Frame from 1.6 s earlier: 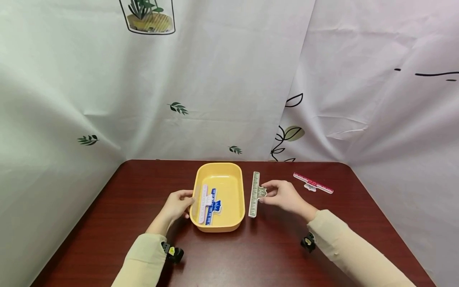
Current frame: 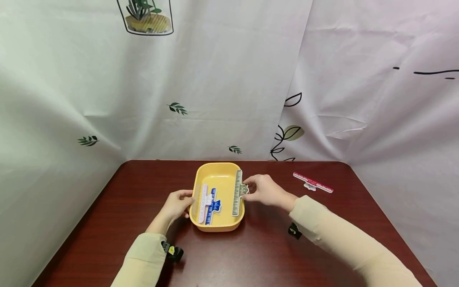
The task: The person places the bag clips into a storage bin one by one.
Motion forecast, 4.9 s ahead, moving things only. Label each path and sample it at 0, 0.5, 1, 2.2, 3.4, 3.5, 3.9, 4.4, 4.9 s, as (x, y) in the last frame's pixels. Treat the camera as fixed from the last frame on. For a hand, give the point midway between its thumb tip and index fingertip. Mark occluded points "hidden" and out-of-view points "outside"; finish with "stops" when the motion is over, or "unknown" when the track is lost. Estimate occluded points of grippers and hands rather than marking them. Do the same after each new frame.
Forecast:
green bag clip: (239, 192) (234, 194) (229, 195) (224, 198) (220, 202) stops
right hand: (239, 193) (234, 194) (228, 194) (223, 202) (221, 204) (221, 203) (219, 201) (222, 197) (224, 194)

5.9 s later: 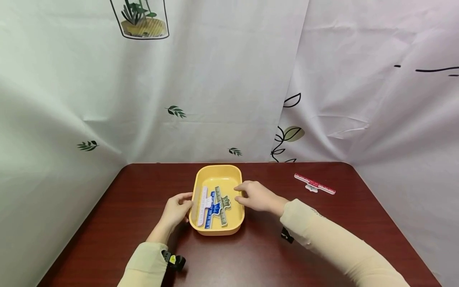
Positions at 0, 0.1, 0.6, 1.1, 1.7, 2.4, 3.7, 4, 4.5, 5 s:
right hand: (231, 196) (233, 195) (241, 192) (251, 190) (262, 188) (275, 186) (301, 183) (303, 183) (308, 190) (310, 189)

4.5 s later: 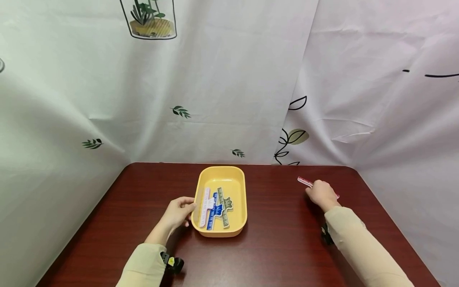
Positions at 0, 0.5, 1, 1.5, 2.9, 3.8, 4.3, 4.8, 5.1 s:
red bag clip: (318, 188) (318, 187) (313, 187) (310, 188) (305, 190) (307, 190) (306, 191) (302, 191) (301, 192)

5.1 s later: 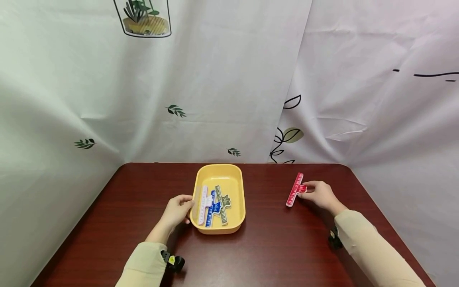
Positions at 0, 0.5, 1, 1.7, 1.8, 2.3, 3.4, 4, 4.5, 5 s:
red bag clip: (296, 190) (291, 191) (287, 190) (281, 190) (280, 190) (276, 191) (261, 193) (254, 193) (251, 194) (245, 195)
right hand: (300, 191) (295, 192) (291, 192) (285, 192) (283, 191) (280, 193) (263, 195) (256, 196) (252, 196) (246, 197)

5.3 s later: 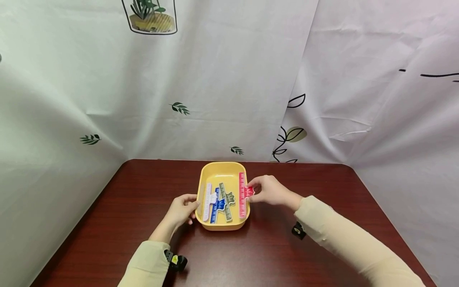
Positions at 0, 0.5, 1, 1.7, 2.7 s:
red bag clip: (244, 195) (237, 198) (234, 199) (231, 198) (231, 202)
right hand: (244, 196) (237, 200) (234, 200) (229, 200) (231, 206)

